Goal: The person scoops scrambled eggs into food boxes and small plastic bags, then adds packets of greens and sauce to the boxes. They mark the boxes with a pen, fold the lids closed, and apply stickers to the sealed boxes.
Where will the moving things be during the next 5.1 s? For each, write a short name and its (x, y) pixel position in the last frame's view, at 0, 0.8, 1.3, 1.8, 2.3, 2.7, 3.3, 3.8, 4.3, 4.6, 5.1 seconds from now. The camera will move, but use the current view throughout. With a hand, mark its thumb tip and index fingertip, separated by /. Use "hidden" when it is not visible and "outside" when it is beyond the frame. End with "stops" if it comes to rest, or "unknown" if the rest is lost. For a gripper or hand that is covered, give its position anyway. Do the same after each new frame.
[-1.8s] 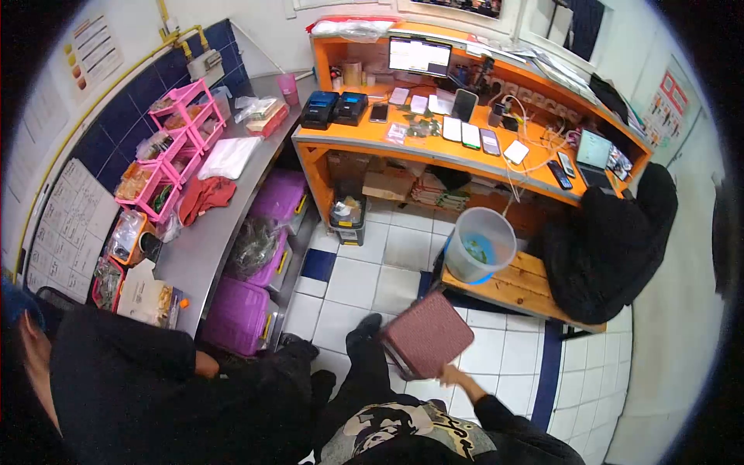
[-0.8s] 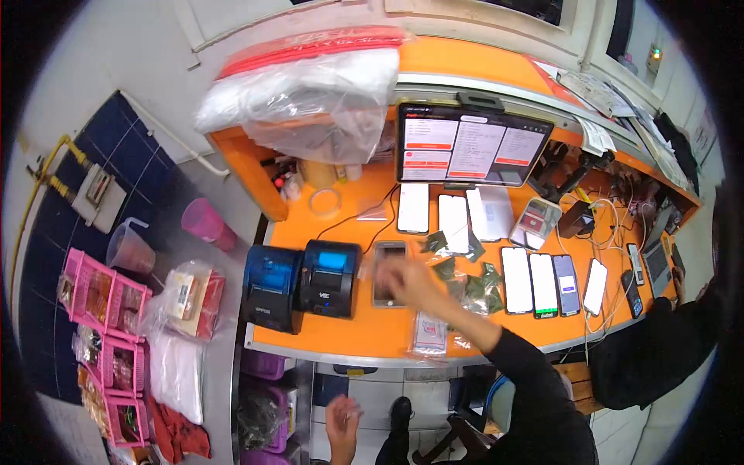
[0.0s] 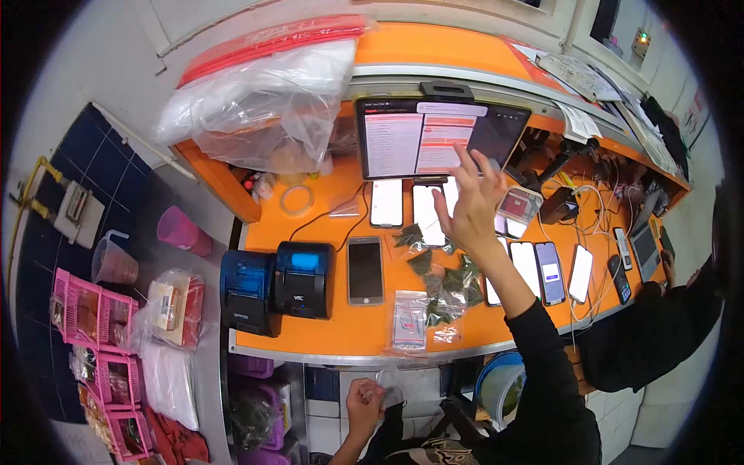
small clear plastic zip bag: (385, 387) (380, 399) (387, 412) (378, 435) outside outside hidden hidden hidden hidden hidden
left hand: (380, 382)/(372, 382) (371, 390)/(373, 398) (390, 414)/(384, 412) (389, 438)/(381, 440) outside outside unknown
right hand: (439, 189)/(453, 164) (549, 269)/(544, 270) (569, 274)/(563, 276) (561, 278)/(559, 275) outside outside unknown

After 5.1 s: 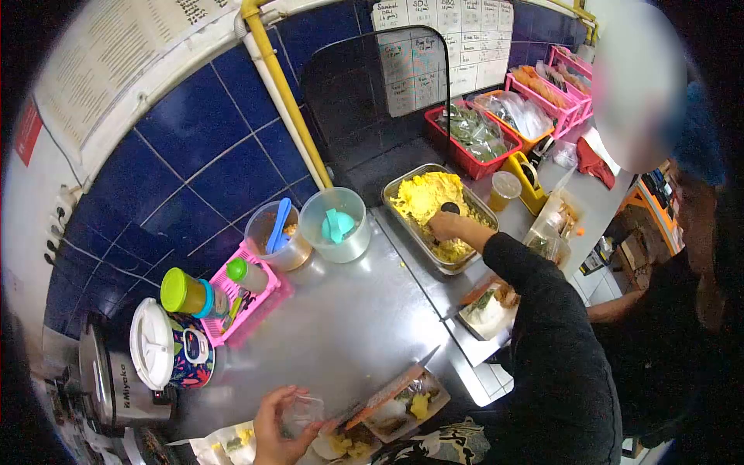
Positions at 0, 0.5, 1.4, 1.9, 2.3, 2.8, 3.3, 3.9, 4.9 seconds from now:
small clear plastic zip bag: (301, 414) (418, 293) (432, 272) (433, 270) (430, 275) (422, 266) (423, 239) (443, 216) (454, 202)
black plastic scoop: (449, 212) (448, 195) (435, 215) (441, 242) (453, 231) (468, 202) (459, 195) (454, 191) (464, 177)
left hand: (318, 421)/(288, 385) (418, 272)/(429, 274) (429, 252)/(437, 257) (427, 250)/(440, 255) (424, 256)/(435, 258) (428, 255)/(426, 248) (437, 239)/(423, 218) (459, 217)/(430, 184) (470, 203)/(441, 176)
right hand: (436, 231)/(438, 229) (453, 203)/(450, 193) (453, 217)/(446, 215) (451, 255)/(450, 249) (471, 231)/(464, 228) (479, 206)/(478, 205) (476, 204)/(475, 200) (476, 203)/(470, 194) (489, 195)/(483, 187)

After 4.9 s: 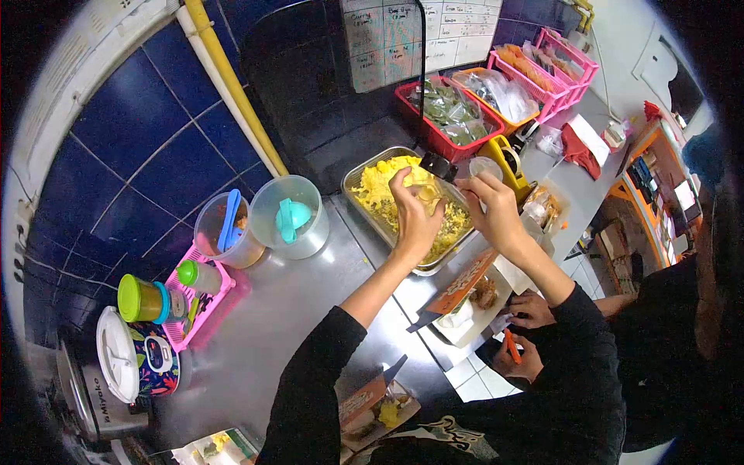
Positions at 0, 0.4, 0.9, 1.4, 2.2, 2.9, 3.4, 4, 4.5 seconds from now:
small clear plastic zip bag: (425, 196) (373, 213) (349, 231) (402, 213) (427, 191) (381, 241) (371, 275) (379, 273) (371, 271)
black plastic scoop: (438, 167) (421, 177) (400, 224) (426, 169) (437, 166) (448, 208) (414, 243) (413, 224) (411, 224)
left hand: (444, 197)/(410, 166) (392, 210)/(353, 187) (365, 226)/(328, 210) (418, 212)/(385, 183) (439, 194)/(409, 164) (396, 248)/(380, 223) (386, 276)/(366, 259) (393, 275)/(372, 264) (386, 271)/(358, 262)
right hand: (469, 192)/(462, 182) (445, 190)/(434, 182) (417, 225)/(413, 218) (452, 180)/(450, 174) (473, 187)/(463, 178) (466, 212)/(461, 211) (427, 257)/(427, 250) (430, 230)/(424, 225) (381, 259)/(382, 255)

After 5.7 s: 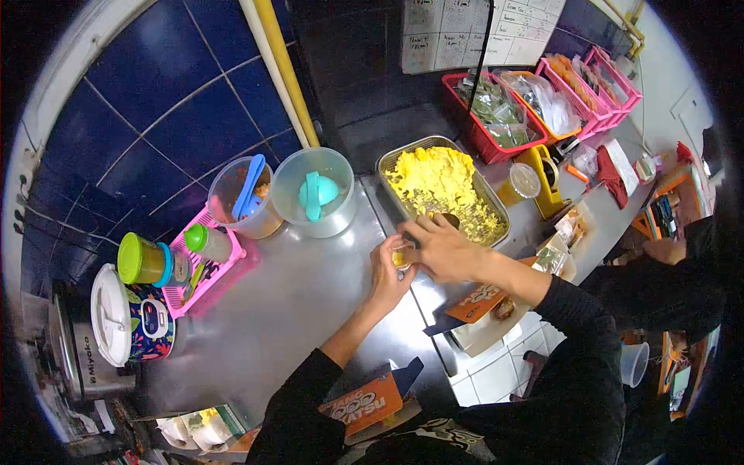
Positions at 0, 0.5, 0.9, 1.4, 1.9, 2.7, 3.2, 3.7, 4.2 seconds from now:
small clear plastic zip bag: (402, 256) (387, 261) (394, 253) (393, 250) (434, 219) (462, 197) (466, 192) (471, 198) (470, 202)
black plastic scoop: (450, 221) (445, 223) (410, 177) (445, 238) (475, 179) (477, 176) (494, 168) (492, 179) (484, 190)
left hand: (414, 261)/(396, 232) (401, 260)/(383, 245) (407, 250)/(392, 234) (406, 250)/(392, 233) (453, 226)/(429, 195) (474, 198)/(444, 164) (479, 201)/(449, 166) (484, 202)/(458, 169) (483, 208)/(460, 175)
right hand: (424, 260)/(405, 252) (463, 232)/(463, 226) (425, 192)/(421, 186) (469, 247)/(461, 242) (503, 203)/(494, 192) (511, 211)/(503, 189) (525, 207)/(513, 188) (521, 211)/(515, 198) (523, 226)/(510, 209)

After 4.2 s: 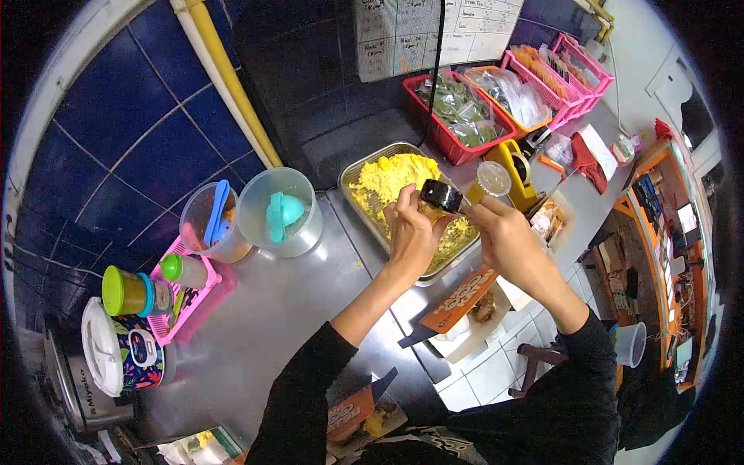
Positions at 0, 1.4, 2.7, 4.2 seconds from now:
small clear plastic zip bag: (430, 210) (440, 216) (483, 249) (489, 436)
black plastic scoop: (443, 196) (435, 229) stops
left hand: (447, 215)/(416, 184) (434, 237)/(423, 201) (490, 274)/(472, 231) (476, 424)/(481, 402)
right hand: (487, 230)/(471, 214) (481, 221)/(473, 210) (513, 229)/(508, 220) (528, 419)/(535, 409)

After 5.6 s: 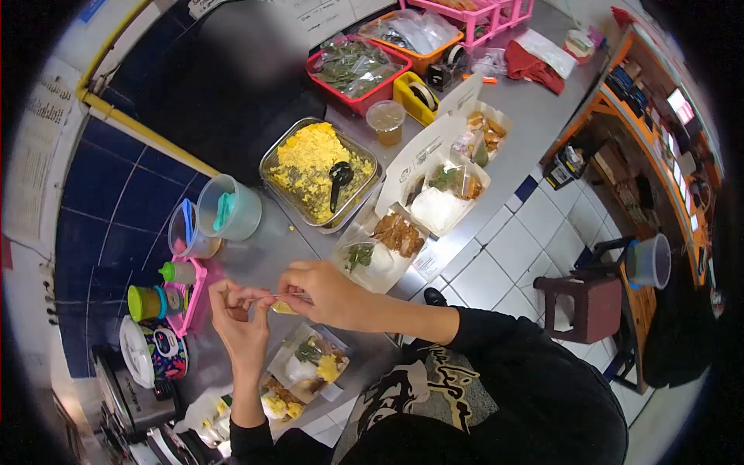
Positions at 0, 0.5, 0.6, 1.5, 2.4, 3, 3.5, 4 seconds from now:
small clear plastic zip bag: (280, 303) (270, 302) (266, 303) (284, 260) (281, 272) stops
orange highlighter pen: (485, 79) (485, 79) (485, 79) (474, 79) (370, 363) (315, 437) (336, 436) (339, 401)
left hand: (267, 295)/(241, 285) (277, 289)/(241, 278) (284, 295)/(262, 280) (273, 244)/(270, 252) (374, 383)/(364, 379) (319, 453)/(326, 446) (332, 445)/(322, 435) (330, 418)/(323, 417)
right hand: (285, 296)/(286, 289) (290, 304)/(275, 289) (288, 296)/(277, 280) (488, 85)/(480, 74) (360, 358)/(364, 363) (313, 435)/(316, 437) (334, 435)/(329, 430) (338, 395)/(335, 393)

